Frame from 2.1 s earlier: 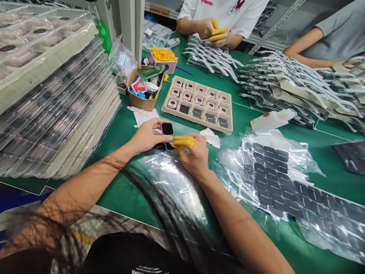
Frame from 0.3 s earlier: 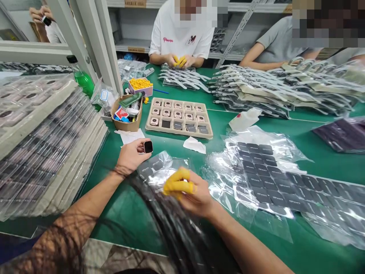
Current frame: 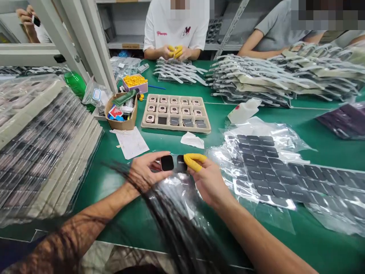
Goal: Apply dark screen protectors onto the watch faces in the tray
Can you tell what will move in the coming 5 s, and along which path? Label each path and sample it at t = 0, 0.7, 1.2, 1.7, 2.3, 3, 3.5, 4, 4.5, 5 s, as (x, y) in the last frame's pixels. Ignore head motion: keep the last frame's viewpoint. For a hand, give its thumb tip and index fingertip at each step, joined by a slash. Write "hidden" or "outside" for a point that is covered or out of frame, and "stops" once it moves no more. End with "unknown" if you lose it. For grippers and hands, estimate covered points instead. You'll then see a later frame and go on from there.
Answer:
pink smartwatch body: (167, 163) (170, 170) (170, 170) (169, 169) (166, 163) (163, 120) stops
pink smartwatch body: (150, 119) (150, 119) (150, 119) (150, 119) (150, 119) (150, 119) (152, 115) (165, 170) (162, 157) (160, 159)
dark screen protector: (181, 163) (171, 170) (171, 170) (169, 169) (166, 163) (163, 120) stops
small white wiping cloth: (192, 140) (192, 140) (192, 140) (192, 140) (192, 140) (192, 140) (192, 140) (192, 140) (190, 142) (162, 159)
left hand: (168, 168)/(165, 150) (174, 180)/(173, 163) (174, 181)/(173, 163) (174, 180)/(173, 163) (176, 176)/(166, 158) (159, 117)/(156, 113) (157, 118)/(157, 119) (180, 182)/(176, 170) (172, 169)/(164, 152) (170, 172)/(166, 157)
right hand: (182, 159)/(185, 159) (170, 167)/(175, 165) (170, 166)/(174, 164) (172, 165)/(176, 159) (170, 166)/(166, 155) (165, 165)/(161, 157) (166, 164)/(161, 156) (172, 169)/(166, 170) (197, 143)/(198, 146) (166, 155)/(163, 155)

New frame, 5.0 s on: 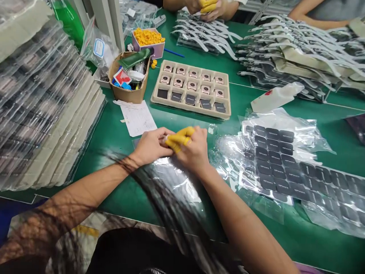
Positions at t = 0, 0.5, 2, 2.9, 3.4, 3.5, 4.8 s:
pink smartwatch body: (167, 140) (140, 105) (180, 148) (180, 152) (180, 152) (179, 152) (161, 91)
dark screen protector: (151, 140) (151, 140) (189, 159) (182, 152) (181, 152) (180, 152) (161, 91)
small white wiping cloth: (168, 141) (201, 126) stops
left hand: (177, 155)/(174, 139) (151, 110)/(140, 100) (184, 161)/(182, 142) (184, 163)/(182, 147) (184, 163)/(182, 146) (184, 163)/(182, 146) (169, 89)/(162, 76)
right hand: (174, 136)/(170, 136) (151, 139)/(153, 130) (188, 159)/(194, 154) (182, 151)/(185, 149) (182, 150)/(184, 149) (181, 150)/(184, 148) (172, 147)/(167, 137)

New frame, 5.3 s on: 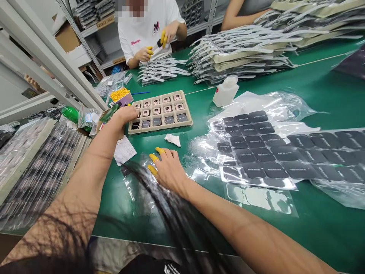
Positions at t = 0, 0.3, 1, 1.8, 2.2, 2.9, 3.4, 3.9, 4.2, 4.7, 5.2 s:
pink smartwatch body: (136, 114) (136, 112) (143, 166) (149, 161) (150, 161) (149, 161) (115, 143) (113, 141) (110, 142) (117, 144) (150, 164)
dark screen protector: (125, 170) (125, 170) (125, 170) (125, 170) (125, 170) (125, 170) (125, 170) (127, 171) (124, 173) (116, 186) (146, 166)
small white wiping cloth: (173, 140) (173, 140) (173, 140) (173, 140) (161, 156) (151, 167) (183, 143) stops
left hand: (133, 118)/(135, 119) (138, 113)/(137, 116) (147, 166)/(152, 164) (155, 170)/(151, 156) (153, 172)/(151, 157) (154, 173)/(151, 158) (121, 145)/(116, 140) (118, 143)/(113, 139) (115, 145)/(111, 140) (125, 147)/(118, 140) (155, 172)/(152, 157)
right hand: (150, 165)/(150, 156) (150, 162)/(149, 154) (152, 167)/(158, 174) (165, 170)/(168, 163) (159, 156)/(159, 156) (150, 162)/(151, 162) (132, 170)/(132, 161) (139, 170)/(133, 172) (131, 170)/(131, 173) (125, 180)/(125, 180) (146, 162)/(156, 157)

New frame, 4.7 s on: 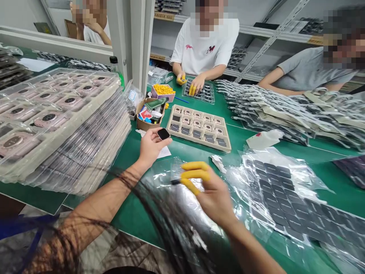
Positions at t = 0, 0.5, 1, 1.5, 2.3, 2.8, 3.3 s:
pink smartwatch body: (163, 134) (187, 169) (190, 170) (189, 170) (188, 169) (187, 165) (178, 145)
dark screen protector: (176, 182) (197, 171) (193, 170) (191, 170) (190, 169) (188, 165) (180, 145)
left hand: (174, 142)/(164, 131) (193, 180)/(191, 163) (194, 181)/(192, 166) (195, 181)/(192, 166) (194, 180)/(192, 165) (194, 176)/(188, 160) (193, 155)/(181, 142)
right hand: (182, 178)/(181, 178) (199, 167)/(201, 166) (196, 167)/(197, 168) (196, 166)/(197, 168) (193, 167)/(194, 168) (186, 176)/(182, 162) (184, 169)/(183, 157)

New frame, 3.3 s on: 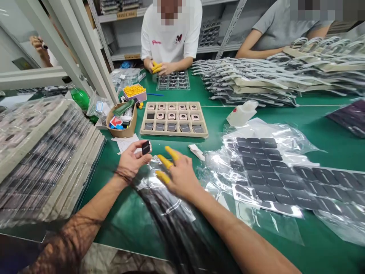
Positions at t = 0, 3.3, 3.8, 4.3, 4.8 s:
pink smartwatch body: (146, 148) (148, 114) (148, 114) (148, 114) hidden
dark screen protector: (146, 148) (148, 114) (148, 114) (148, 114) hidden
clear plastic backing sheet: (167, 194) (326, 253) (328, 247) (325, 249) (297, 210)
clear plastic backing sheet: (222, 175) (228, 175) (218, 187) (204, 186) (184, 169)
left hand: (156, 156)/(148, 144) (222, 189)/(220, 172) (205, 189)/(200, 175) (191, 201)/(181, 179) (174, 182)/(169, 159)
right hand: (159, 169)/(159, 156) outside/(350, 237) outside/(355, 238) outside/(362, 250) (354, 207)/(335, 194)

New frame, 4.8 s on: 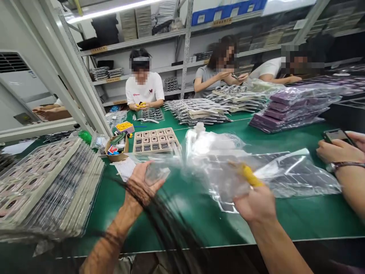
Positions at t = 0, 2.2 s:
clear plastic backing sheet: (225, 177) (166, 166)
left hand: (160, 179)/(154, 163) (169, 173)/(162, 167)
right hand: (242, 166)/(239, 164) (185, 160)/(189, 152)

